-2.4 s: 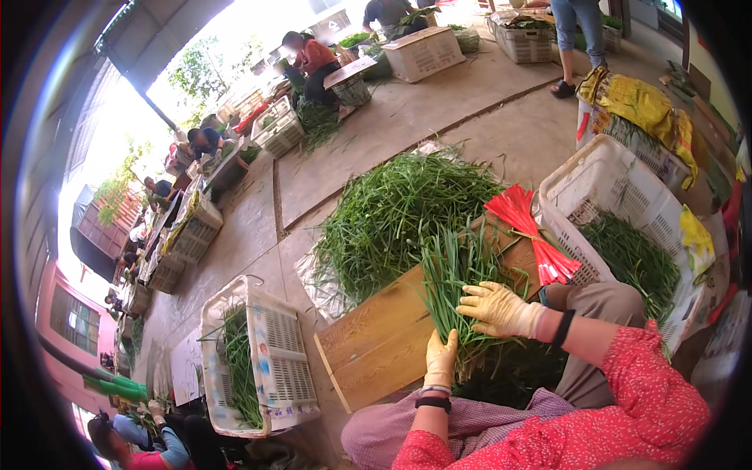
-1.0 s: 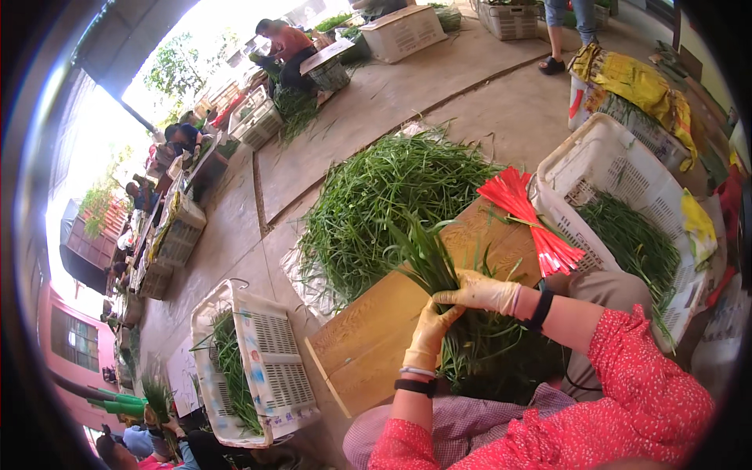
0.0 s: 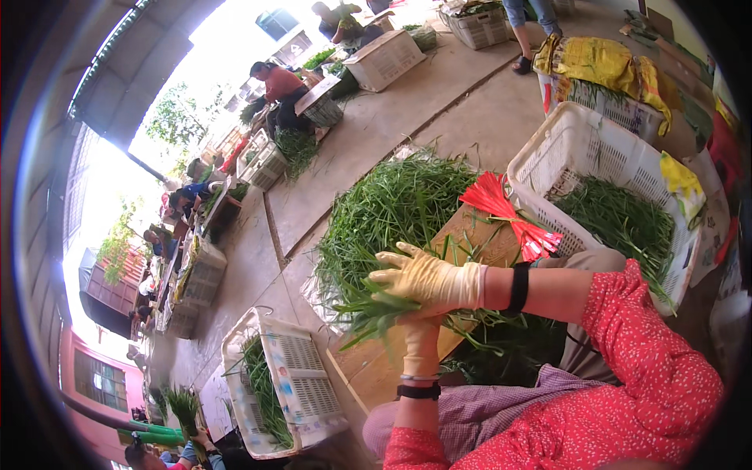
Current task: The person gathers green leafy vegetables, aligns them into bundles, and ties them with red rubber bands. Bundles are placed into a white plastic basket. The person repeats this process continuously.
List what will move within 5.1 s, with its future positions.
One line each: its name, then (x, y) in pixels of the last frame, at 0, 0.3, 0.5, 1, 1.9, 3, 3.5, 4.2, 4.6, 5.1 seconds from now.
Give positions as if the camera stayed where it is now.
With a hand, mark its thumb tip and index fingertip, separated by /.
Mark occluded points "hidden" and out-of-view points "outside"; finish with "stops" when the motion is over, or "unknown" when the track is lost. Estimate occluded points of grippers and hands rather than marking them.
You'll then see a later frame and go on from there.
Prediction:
bunch of long green chives: (402, 308) (380, 307) (374, 313) (371, 316) (379, 301) (391, 341) (351, 337) (319, 353) (348, 347) (346, 345)
left hand: (427, 288)/(419, 274) (390, 295)/(390, 283) (376, 304)/(375, 293) (334, 303)/(357, 299) (367, 286)/(382, 290) (326, 322)/(339, 323) (292, 346)/(304, 344) (258, 362)/(265, 365) (275, 352)/(277, 353) (270, 350)/(276, 348)
right hand: (402, 322)/(377, 297) (393, 340)/(370, 275) (417, 340)/(411, 279) (470, 324)/(460, 299) (417, 290)/(396, 266) (479, 362)/(468, 352) (510, 324)/(507, 315) (470, 339)/(460, 313) (452, 319)/(440, 322) (470, 358)/(451, 329)

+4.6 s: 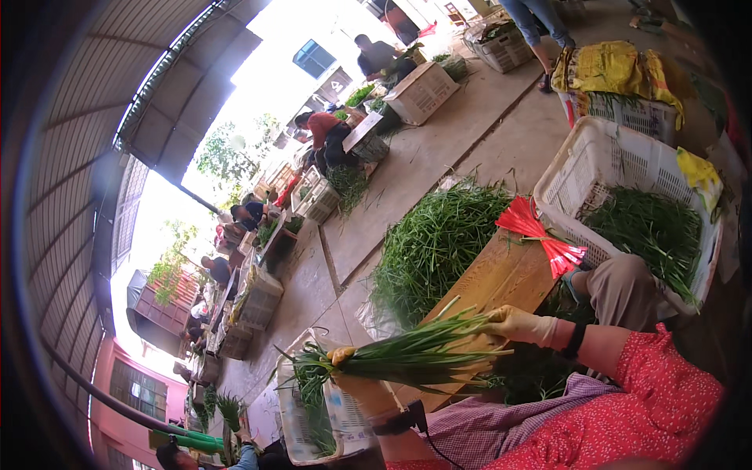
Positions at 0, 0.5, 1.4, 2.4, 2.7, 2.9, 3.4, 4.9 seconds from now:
bunch of long green chives: (394, 355) (392, 350) (390, 350) (410, 348) (399, 354) (402, 359) (404, 367) (410, 374)
left hand: (330, 357)/(332, 358) (326, 352)/(331, 351) (339, 354)/(359, 346) (397, 347)/(381, 345) (346, 357)/(355, 357) (342, 363)/(347, 364) (349, 365)/(347, 369) (339, 363)/(342, 375)
right hand: (483, 329)/(474, 332) (501, 365)/(485, 339) (484, 357)/(477, 348) (496, 342)/(486, 332) (550, 363)/(555, 351) (526, 335)/(521, 324) (512, 314)/(502, 315) (512, 340)/(507, 344)

